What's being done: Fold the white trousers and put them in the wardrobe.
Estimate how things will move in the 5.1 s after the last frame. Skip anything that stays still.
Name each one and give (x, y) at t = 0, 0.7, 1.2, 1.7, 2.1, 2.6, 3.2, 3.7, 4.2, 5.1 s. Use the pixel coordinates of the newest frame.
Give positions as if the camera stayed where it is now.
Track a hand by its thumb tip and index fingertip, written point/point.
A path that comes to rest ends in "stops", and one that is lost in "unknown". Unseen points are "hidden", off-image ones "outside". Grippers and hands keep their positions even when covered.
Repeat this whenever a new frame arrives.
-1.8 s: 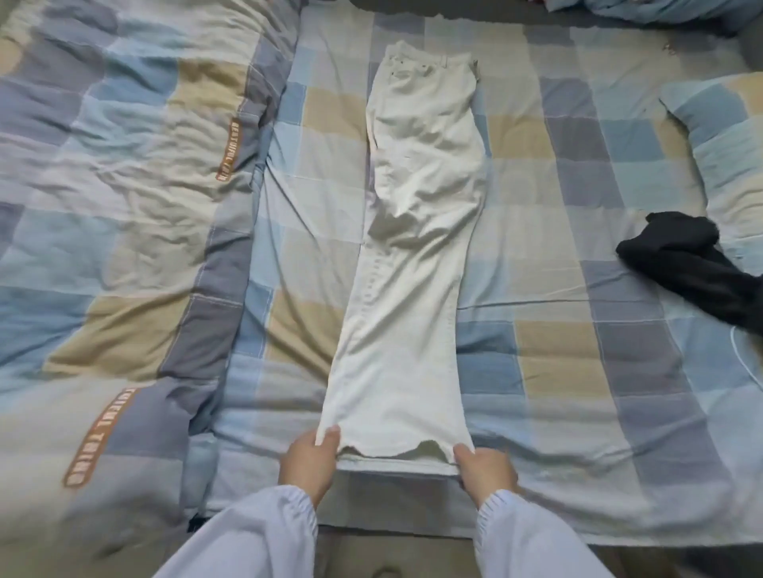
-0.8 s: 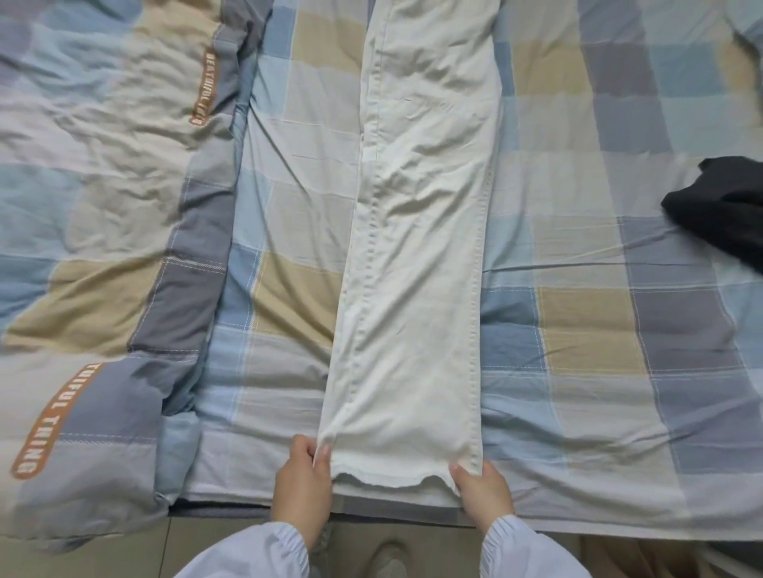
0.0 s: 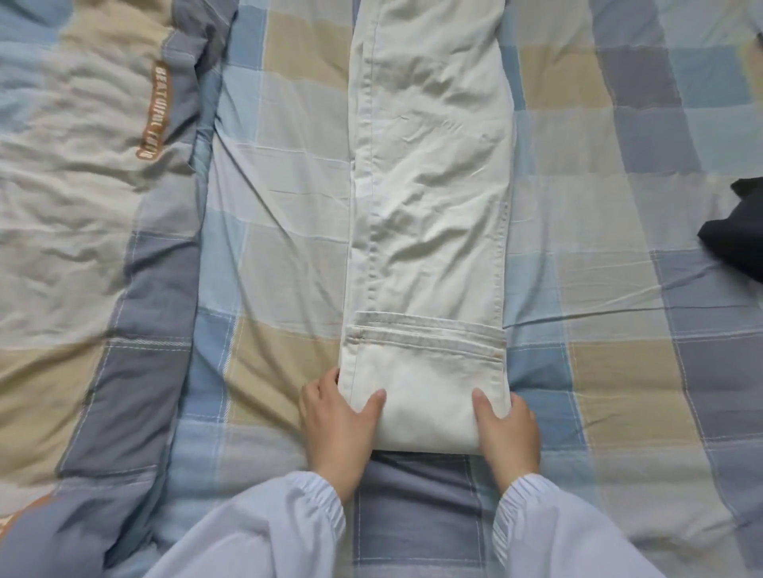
white trousers: (429, 226) (429, 262) (428, 292) (425, 296) (428, 291) (427, 387) (423, 328) (409, 328) (387, 298) (420, 320)

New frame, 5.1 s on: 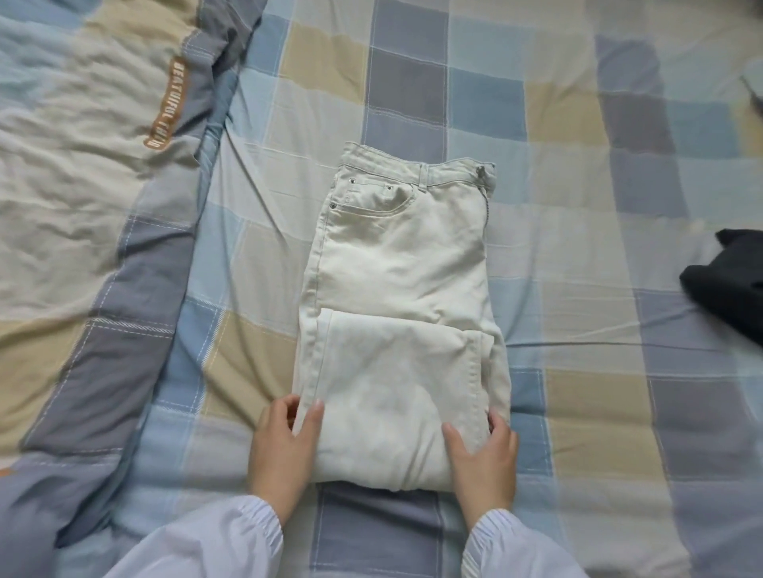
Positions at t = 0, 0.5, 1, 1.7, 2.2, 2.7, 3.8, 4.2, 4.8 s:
white trousers: (403, 328) (401, 335) (395, 423) (411, 351) (446, 351) hidden hidden hidden hidden
left hand: (316, 400)/(308, 403) (311, 420)/(285, 404) (311, 509)/(288, 493) (370, 306)/(313, 287) (380, 253)/(340, 277) unknown
right hand: (443, 426)/(486, 409) (457, 440)/(506, 429) (522, 486)/(529, 494) (462, 333)/(519, 332) (532, 321)/(516, 348) unknown

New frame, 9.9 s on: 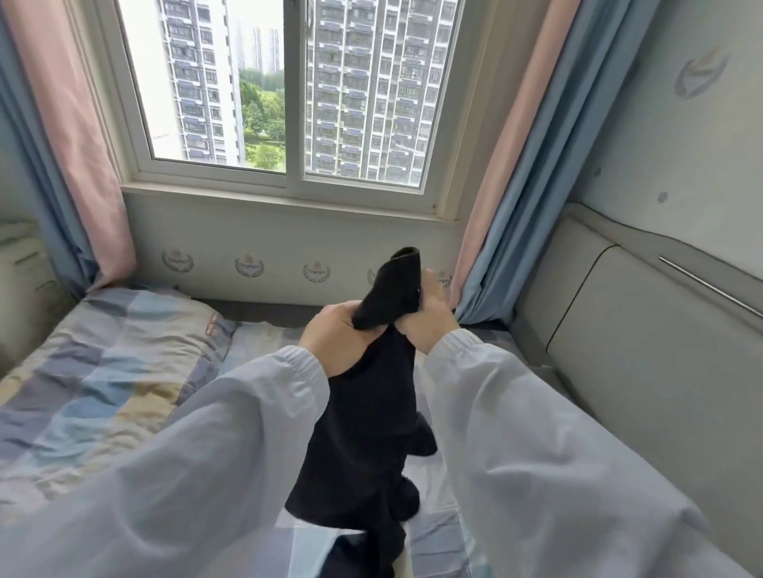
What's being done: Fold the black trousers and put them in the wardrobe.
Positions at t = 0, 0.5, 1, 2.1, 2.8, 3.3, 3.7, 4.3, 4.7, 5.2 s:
black trousers: (364, 423) (370, 438) (394, 422) (379, 344) (359, 348) (330, 387) (326, 375) (313, 369) (279, 380) (348, 192)
left hand: (387, 323)/(391, 322) (346, 387)/(347, 364) (290, 445)/(291, 437) (186, 98)/(191, 149) (259, 208)/(259, 238) (372, 213)/(374, 234) (303, 192)/(315, 205) (244, 183)/(279, 216) (194, 156)/(235, 193) outside
right hand: (392, 312)/(398, 280) (421, 295)/(418, 290) (490, 246)/(490, 257) (590, 169)/(544, 198) (474, 197)/(487, 218) (334, 289)/(332, 220) (417, 326)/(430, 321) (410, 272)/(359, 255) (352, 247)/(347, 232) outside

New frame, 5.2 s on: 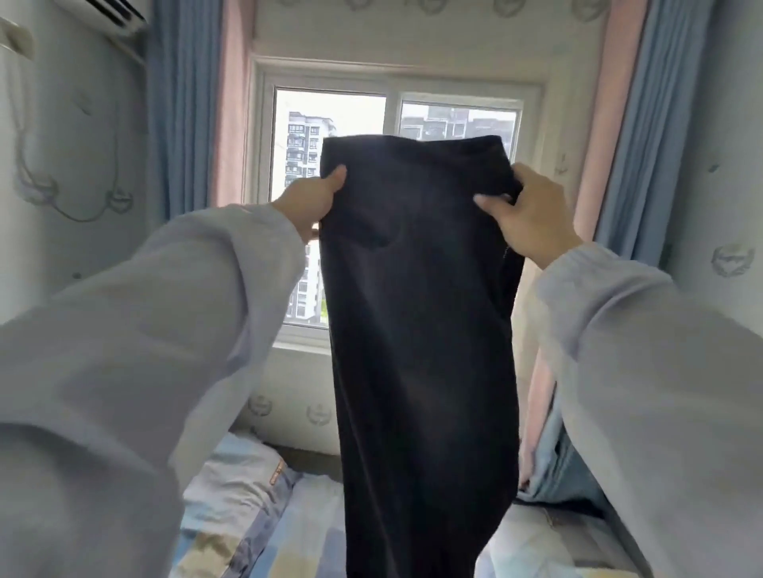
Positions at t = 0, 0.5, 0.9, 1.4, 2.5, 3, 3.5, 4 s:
black trousers: (423, 381) (442, 393) (431, 409) (407, 426) (411, 455) (387, 549) outside outside
left hand: (351, 163)/(350, 187) (378, 207)/(387, 221) (366, 237)/(379, 251) (356, 265)/(358, 257) (349, 266)/(352, 260) (379, 423)/(349, 408) outside outside
right hand: (479, 184)/(491, 177) (522, 218)/(530, 199) (522, 251)/(513, 241) (477, 264)/(482, 248) (478, 274)/(486, 254) (431, 446)/(447, 424) outside outside

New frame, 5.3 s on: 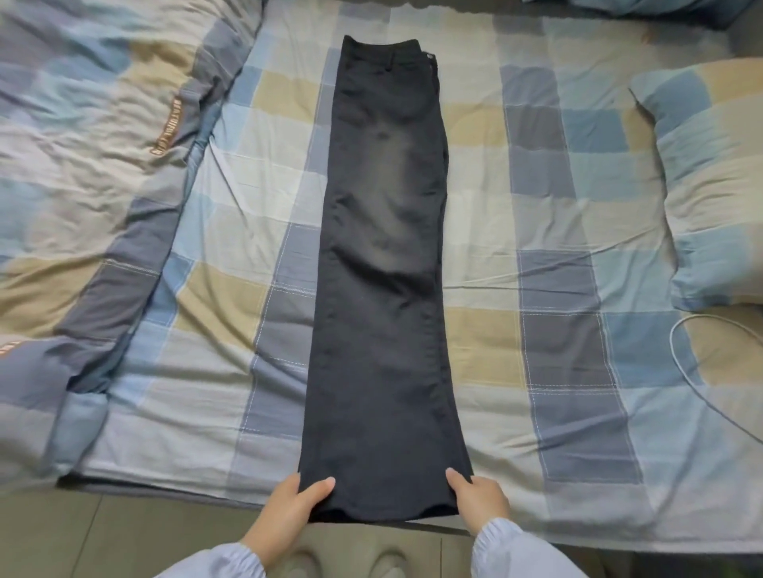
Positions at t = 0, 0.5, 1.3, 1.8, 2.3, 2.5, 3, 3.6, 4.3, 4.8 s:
black trousers: (381, 280) (372, 290) (374, 279) (380, 243) (375, 253) (375, 262) (377, 245) stops
left hand: (344, 478)/(342, 475) (294, 476)/(297, 487) (306, 489)/(311, 491) (342, 356)/(328, 348) (317, 429)/(328, 408) (320, 424)/(343, 417) (315, 337)/(309, 338) (318, 354)/(307, 354) (312, 311)/(309, 319) (316, 311)/(298, 312)
right hand: (447, 472)/(446, 497) (441, 506)/(442, 534) (452, 488)/(465, 477) (427, 357)/(425, 359) (422, 439)/(422, 414) (431, 430)/(423, 412) (417, 341)/(423, 363) (429, 363)/(436, 376) (443, 323)/(436, 340) (427, 328)/(439, 321)

